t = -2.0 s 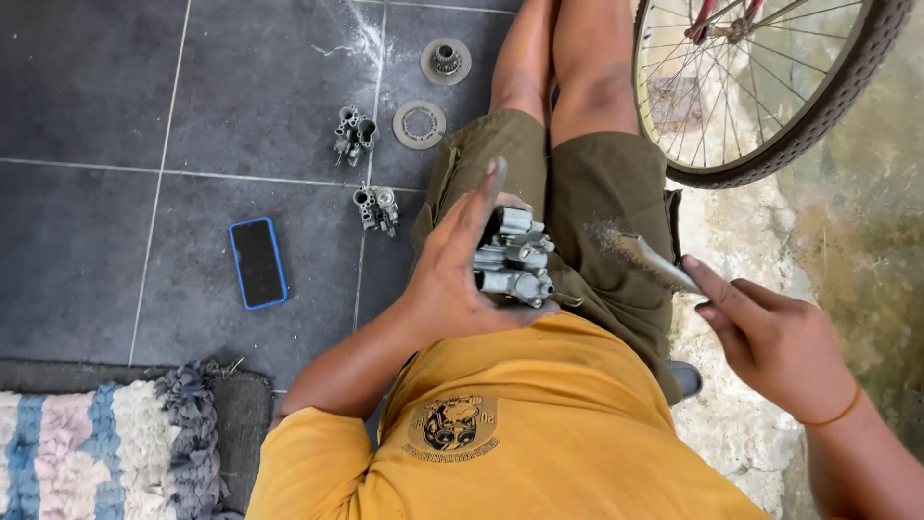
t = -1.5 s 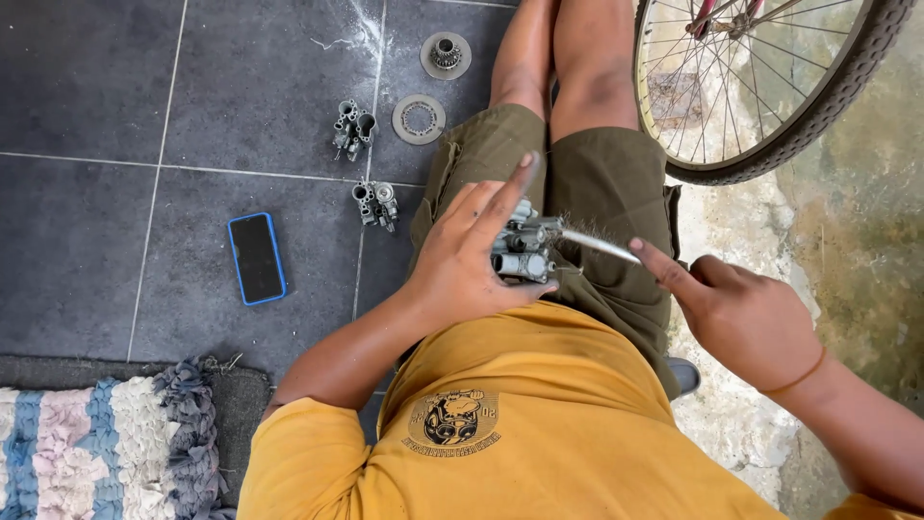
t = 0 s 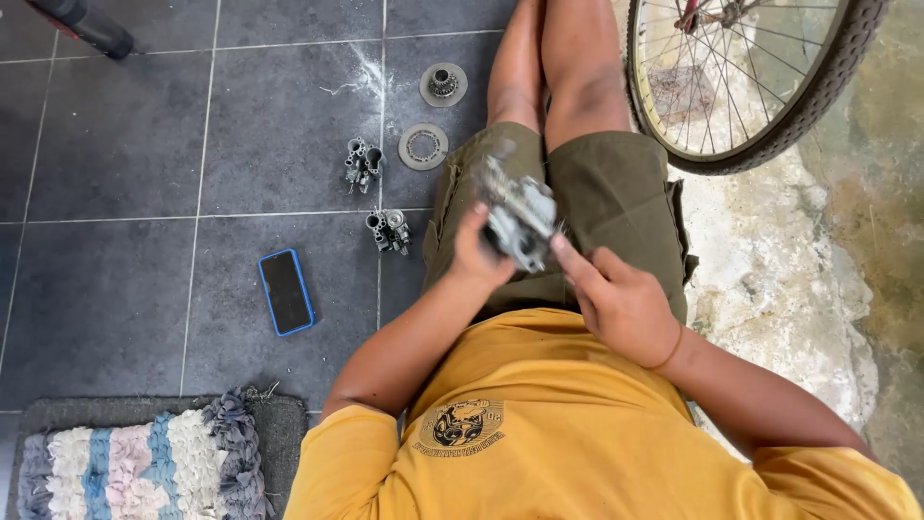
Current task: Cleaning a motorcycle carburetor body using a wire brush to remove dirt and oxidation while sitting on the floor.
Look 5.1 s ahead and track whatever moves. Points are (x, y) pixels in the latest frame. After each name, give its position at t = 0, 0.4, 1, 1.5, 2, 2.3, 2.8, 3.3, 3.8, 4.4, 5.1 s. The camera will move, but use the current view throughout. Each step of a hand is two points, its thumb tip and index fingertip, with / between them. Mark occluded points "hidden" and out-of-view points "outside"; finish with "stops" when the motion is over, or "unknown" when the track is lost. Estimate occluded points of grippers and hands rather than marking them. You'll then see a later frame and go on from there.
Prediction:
gray metal carburetor body: (517, 218) (506, 207) (490, 189) (500, 197) (482, 185) (489, 191) (495, 197) (500, 198) (500, 203) (491, 210) (494, 202)
wire brush with red handle: (552, 240) (533, 198) (515, 179) (526, 183) (530, 198) (525, 185) (522, 180) (523, 174) (515, 154) (515, 188) (519, 180)
left hand: (481, 203)/(517, 176) (487, 174)/(485, 161) (456, 159)/(485, 151) (465, 169)/(494, 163) (454, 161)/(481, 155) (470, 147)/(475, 154) (462, 164)/(491, 160) (470, 160)/(491, 161) (467, 173)/(495, 166) (457, 180)/(483, 175) (452, 174)/(479, 163)
right hand: (572, 275)/(556, 243) (559, 231)/(540, 179) (541, 218)/(519, 170) (551, 224)/(528, 176) (557, 232)/(533, 187) (550, 228)/(530, 182) (545, 221)/(527, 175) (547, 215)/(529, 168) (536, 198)/(518, 149) (543, 230)/(519, 186) (545, 223)/(523, 181)

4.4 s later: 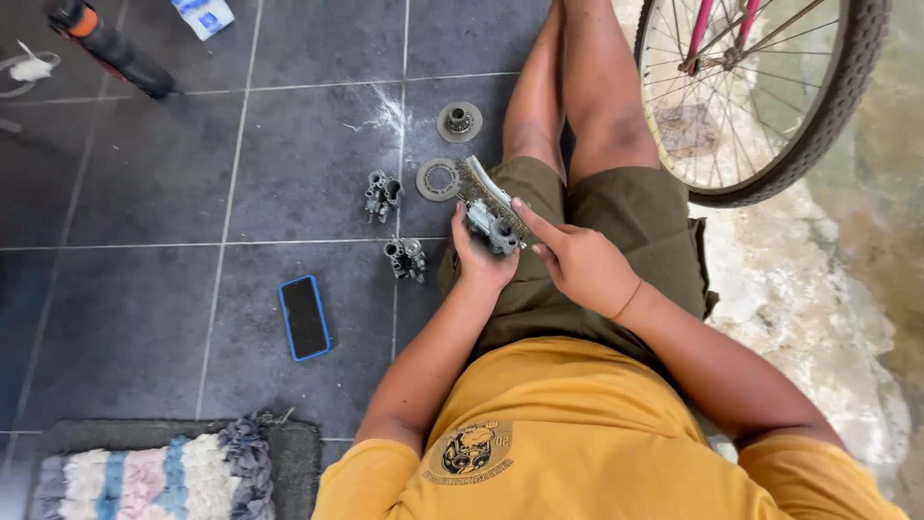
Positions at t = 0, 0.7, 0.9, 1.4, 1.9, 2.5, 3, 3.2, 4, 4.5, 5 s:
gray metal carburetor body: (492, 230) (495, 222) (480, 215) (480, 214) (485, 216) (494, 221) (498, 228) (498, 223) (500, 234) (473, 228) (482, 229)
wire brush with red handle: (511, 207) (515, 199) (508, 220) (525, 248) (534, 245) (518, 201) (522, 213) (576, 244) (577, 245) (542, 250) (537, 244)
left hand: (458, 203)/(483, 197) (453, 197)/(478, 185) (438, 194)/(464, 181) (440, 193)/(467, 181) (449, 192)/(476, 183) (460, 191)/(488, 184) (466, 198)/(495, 191) (466, 199)/(493, 193) (466, 219)/(495, 208) (435, 208)/(468, 196) (448, 203)/(478, 190)
right hand: (540, 245)/(515, 204) (542, 239)/(519, 199) (547, 262)/(519, 224) (561, 292)/(536, 250) (564, 280)/(539, 240) (542, 237)/(521, 196) (552, 255)/(529, 214) (599, 287)/(579, 242) (594, 282)/(577, 235) (563, 289)/(545, 244) (558, 279)/(540, 234)

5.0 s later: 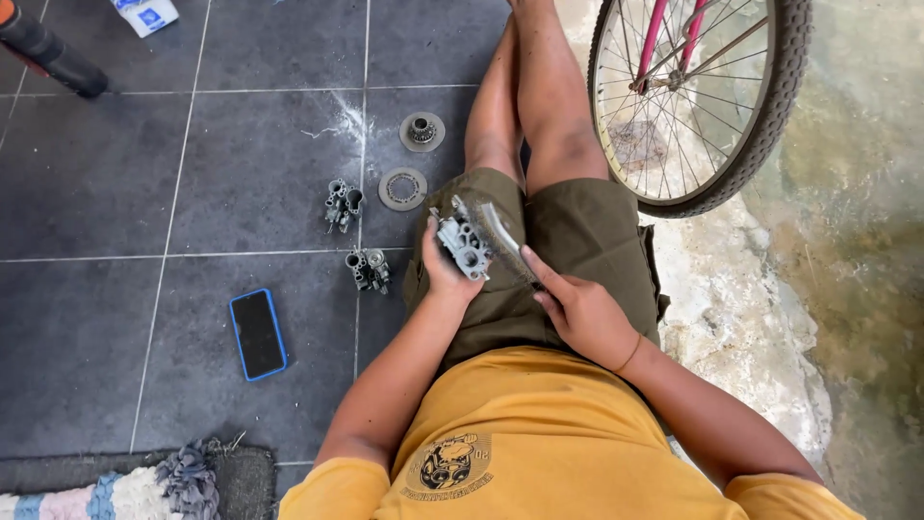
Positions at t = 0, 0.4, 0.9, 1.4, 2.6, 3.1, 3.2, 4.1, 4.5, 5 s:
gray metal carburetor body: (463, 241) (476, 235) (509, 257) (516, 258) (523, 259) (526, 263) (525, 261) (514, 255) (514, 258) (520, 293)
wire brush with red handle: (521, 260) (513, 253) (582, 271) (545, 240) (642, 281) (640, 271) (638, 268) (630, 247) (670, 232) (597, 251)
left hand: (430, 214)/(460, 203) (434, 209)/(468, 197) (483, 228)/(508, 227) (502, 233)/(508, 214) (552, 292)/(538, 235) (553, 300)/(544, 240) (553, 297)/(541, 229) (543, 281)/(489, 204) (538, 290)/(517, 222) (515, 317)/(541, 260)
right hand: (541, 295)/(524, 250) (542, 294)/(521, 256) (612, 319)/(583, 268) (567, 279)/(547, 236) (657, 293)/(644, 273) (654, 283)/(638, 269) (651, 279)/(634, 262) (672, 255)/(637, 229) (664, 261)/(659, 252) (593, 277)/(604, 244)

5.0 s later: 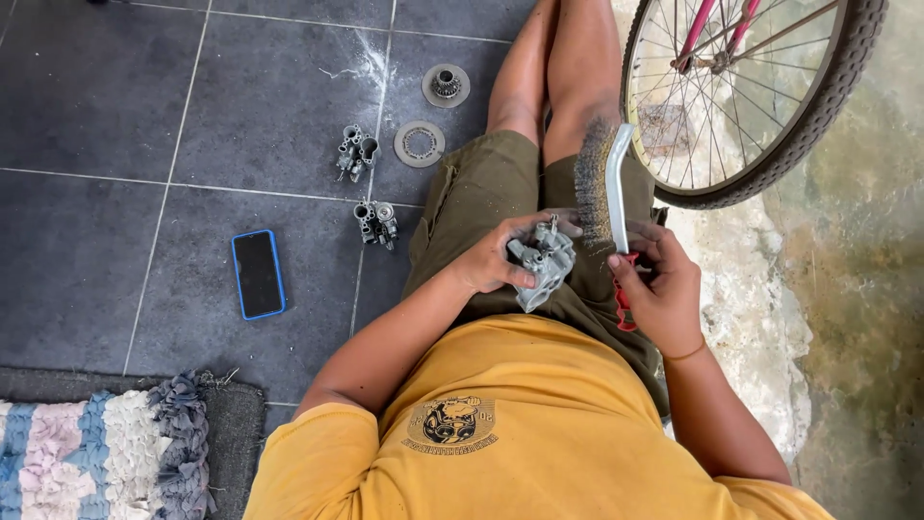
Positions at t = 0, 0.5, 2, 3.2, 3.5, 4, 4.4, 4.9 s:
gray metal carburetor body: (540, 264) (532, 253) (524, 248) (517, 230) (518, 236) (530, 251) (524, 230) (513, 216)
wire brush with red handle: (616, 235) (603, 257) (583, 243) (583, 243) (583, 243) (596, 254) (670, 228) (554, 211)
left hand: (532, 288)/(565, 234) (530, 269)/(555, 223) (543, 229)/(548, 224) (526, 210)/(530, 205) (534, 221)/(537, 213) (546, 257)/(538, 221) (515, 230)/(539, 192) (486, 190)/(504, 189)
right hand: (615, 259)/(631, 227) (604, 282)/(612, 250) (826, 309)/(823, 272) unknown

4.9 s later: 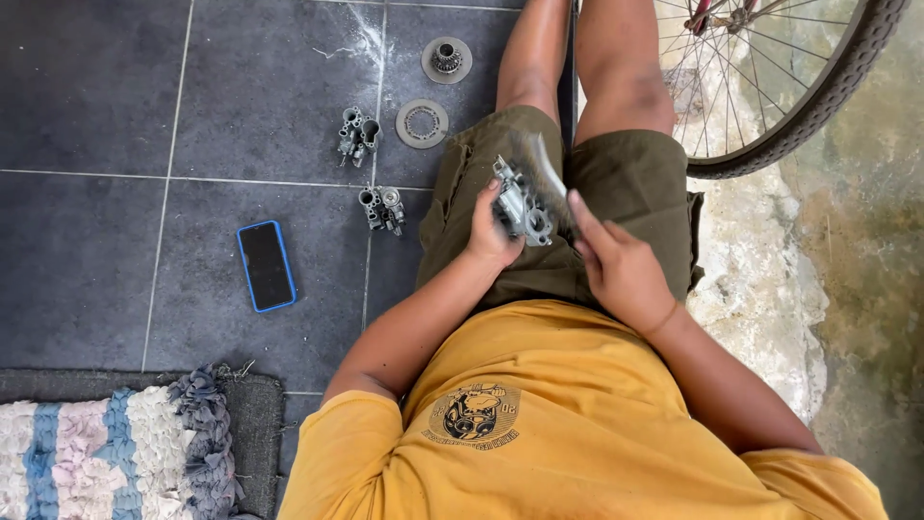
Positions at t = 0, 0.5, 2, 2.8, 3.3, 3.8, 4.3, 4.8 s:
gray metal carburetor body: (520, 205) (521, 175) (509, 153) (511, 163) (511, 170) (531, 172) (529, 178) (529, 182)
wire brush with red handle: (564, 202) (618, 221) (576, 211) (570, 213) (570, 217) (611, 205) (627, 217) (633, 216)
left hand: (491, 179)/(509, 176) (487, 140)/(512, 137) (483, 126)/(504, 124) (496, 129)/(500, 130) (495, 131)/(506, 129) (508, 131)/(517, 141) (505, 141)/(526, 145) (505, 143)/(527, 144)
right hand: (581, 245)/(568, 200) (634, 272)/(616, 229) (588, 222)/(589, 234) (577, 219)/(582, 243) (586, 217)/(590, 225) (603, 226)/(622, 228) (631, 237)/(648, 238) (635, 234)/(650, 233)

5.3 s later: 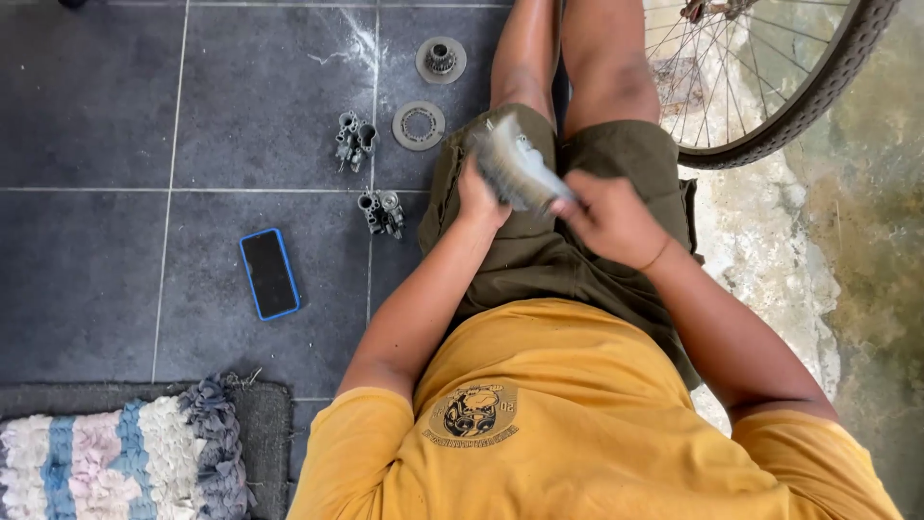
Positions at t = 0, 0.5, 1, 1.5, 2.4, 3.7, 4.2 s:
gray metal carburetor body: (511, 165) (501, 171) (501, 170) (476, 168) (482, 171) (483, 165) (488, 164)
wire brush with red handle: (556, 194) (597, 154) (535, 192) (539, 189) (553, 208) (581, 208) (582, 200)
left hand: (480, 134)/(493, 132) (463, 134)/(484, 143) (454, 126)/(487, 122) (439, 130)/(478, 121) (427, 139)/(471, 124) (448, 146)/(477, 135) (448, 144)/(478, 135)
right hand: (559, 192)/(579, 196) (589, 170)/(612, 172) (541, 201)/(559, 206) (543, 198)/(562, 202) (563, 216)/(580, 219) (587, 222)/(606, 229) (586, 220)/(604, 226)

